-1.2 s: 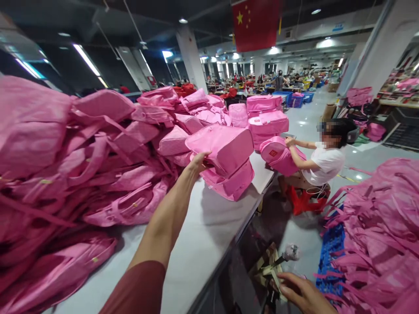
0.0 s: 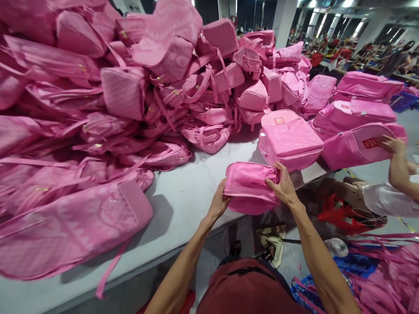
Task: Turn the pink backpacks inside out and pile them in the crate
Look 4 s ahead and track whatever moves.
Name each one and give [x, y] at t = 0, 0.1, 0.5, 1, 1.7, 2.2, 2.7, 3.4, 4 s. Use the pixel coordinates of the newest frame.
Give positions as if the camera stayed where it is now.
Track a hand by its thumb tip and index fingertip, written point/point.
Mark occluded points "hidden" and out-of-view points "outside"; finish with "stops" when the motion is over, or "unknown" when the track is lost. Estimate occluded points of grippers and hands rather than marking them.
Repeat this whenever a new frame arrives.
pink checkered backpack: [251, 188] [250, 189] [248, 193] [245, 196] [244, 198] [259, 197] [313, 241] [369, 244] [359, 234]
left hand: [236, 195]/[228, 178] [236, 196]/[224, 179] [233, 209]/[229, 201] [240, 209]/[234, 203] [232, 228]/[241, 226] unknown
right hand: [267, 178]/[274, 164] [265, 177]/[270, 164] [270, 178]/[275, 173] [269, 184]/[276, 179] [257, 176]/[264, 165] [251, 206]/[256, 186] [338, 267]/[336, 254] [371, 254]/[365, 264] [354, 219]/[352, 236]

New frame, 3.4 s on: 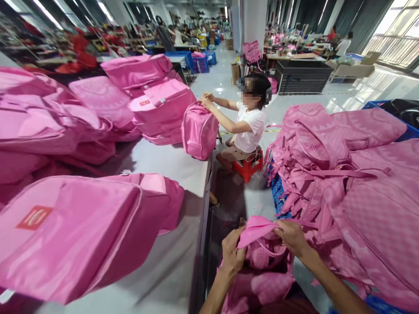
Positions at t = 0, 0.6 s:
pink checkered backpack: [260, 262] [249, 267]
left hand: [243, 242]/[248, 232] [239, 227]/[235, 245]
right hand: [273, 226]/[278, 235] [246, 207]/[259, 213]

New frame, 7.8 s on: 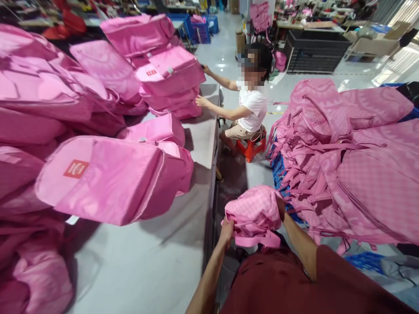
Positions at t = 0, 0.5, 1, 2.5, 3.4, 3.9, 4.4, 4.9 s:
pink checkered backpack: hidden [268, 220] [271, 219] [261, 219] outside outside [359, 121] [359, 121]
pink backpack with red label: [105, 179] [105, 179] [105, 179] [105, 179] [105, 179] [105, 179] [97, 183] outside

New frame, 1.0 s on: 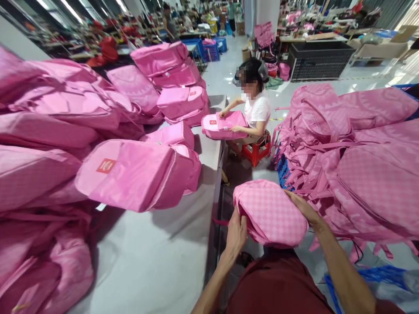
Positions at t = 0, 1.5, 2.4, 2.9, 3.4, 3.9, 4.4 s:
pink checkered backpack: [270, 214] [262, 216] outside [407, 72] [342, 117] stops
pink backpack with red label: [128, 173] [128, 173] [128, 173] [128, 173] [127, 172] [71, 261] outside
left hand: [244, 217]/[243, 203] [262, 242]/[250, 220] unknown
right hand: [288, 197]/[281, 194] [273, 203]/[276, 207] unknown

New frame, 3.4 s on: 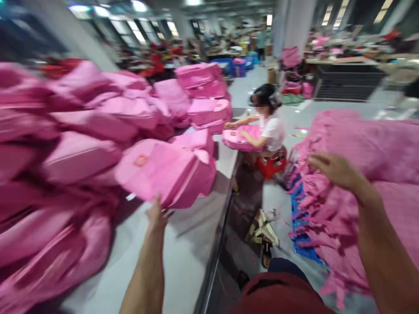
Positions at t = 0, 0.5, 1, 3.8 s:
pink backpack with red label: [159, 173] [115, 247] outside outside
left hand: [167, 190]/[170, 194] [146, 260]/[145, 261] outside/[188, 307] unknown
right hand: [304, 160]/[303, 161] [241, 226]/[239, 216] [164, 258]/[183, 215] [241, 249]/[233, 239]

